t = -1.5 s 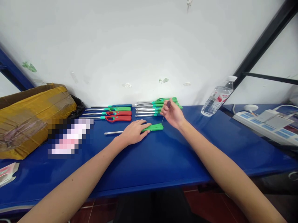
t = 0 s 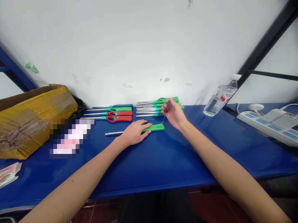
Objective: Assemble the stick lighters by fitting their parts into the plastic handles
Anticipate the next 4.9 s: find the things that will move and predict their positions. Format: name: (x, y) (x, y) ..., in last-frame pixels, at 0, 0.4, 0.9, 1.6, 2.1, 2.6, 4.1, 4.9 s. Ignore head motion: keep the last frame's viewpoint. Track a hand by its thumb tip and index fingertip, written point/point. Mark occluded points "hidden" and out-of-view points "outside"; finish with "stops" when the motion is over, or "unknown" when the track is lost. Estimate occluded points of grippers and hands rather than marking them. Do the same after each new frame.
right hand: (171, 95)/(169, 103) (169, 96)/(168, 106) (171, 96)/(170, 109) (175, 94)/(170, 107) (175, 93)/(173, 107) (174, 93)/(172, 108) (170, 95)/(166, 106) (177, 93)/(172, 107)

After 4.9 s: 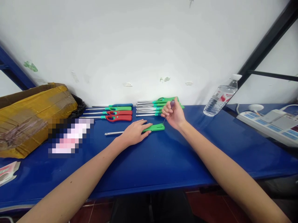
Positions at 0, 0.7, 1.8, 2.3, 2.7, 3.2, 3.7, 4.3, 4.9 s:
right hand: (176, 93)/(171, 107) (172, 96)/(171, 105) (173, 99)/(174, 106) (176, 96)/(171, 103) stops

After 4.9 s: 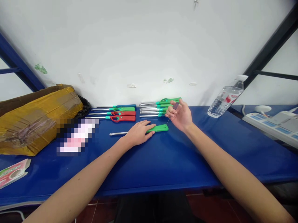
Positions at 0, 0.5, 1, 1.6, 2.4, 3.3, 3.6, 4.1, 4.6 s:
small red and blue screwdriver: (172, 114) (173, 113) (171, 113) (173, 113) (172, 113) (172, 114) (174, 113) (172, 120) (171, 121)
right hand: (181, 95)/(174, 104) (182, 94)/(177, 106) (178, 95)/(172, 103) (182, 94)/(177, 109) (177, 97)/(175, 105) (180, 95)/(175, 106) (184, 93)/(179, 110) (164, 124)/(165, 126) (167, 124)/(167, 126)

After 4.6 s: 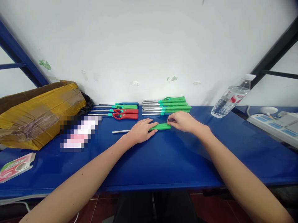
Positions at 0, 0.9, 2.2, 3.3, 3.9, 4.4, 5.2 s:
small red and blue screwdriver: (174, 120) (173, 120) (176, 114) (176, 118) stops
left hand: (157, 130)/(158, 123) (157, 130)/(158, 123) (154, 132)/(154, 125) (152, 133)/(150, 127) (151, 131)/(151, 127) (149, 134)/(150, 127) (151, 133)/(151, 130)
right hand: (169, 123)/(169, 125) (169, 123)/(170, 125) (169, 112)/(170, 113) (162, 130)/(160, 126) (159, 130)/(155, 128) (161, 131)/(156, 127) (158, 133)/(157, 132)

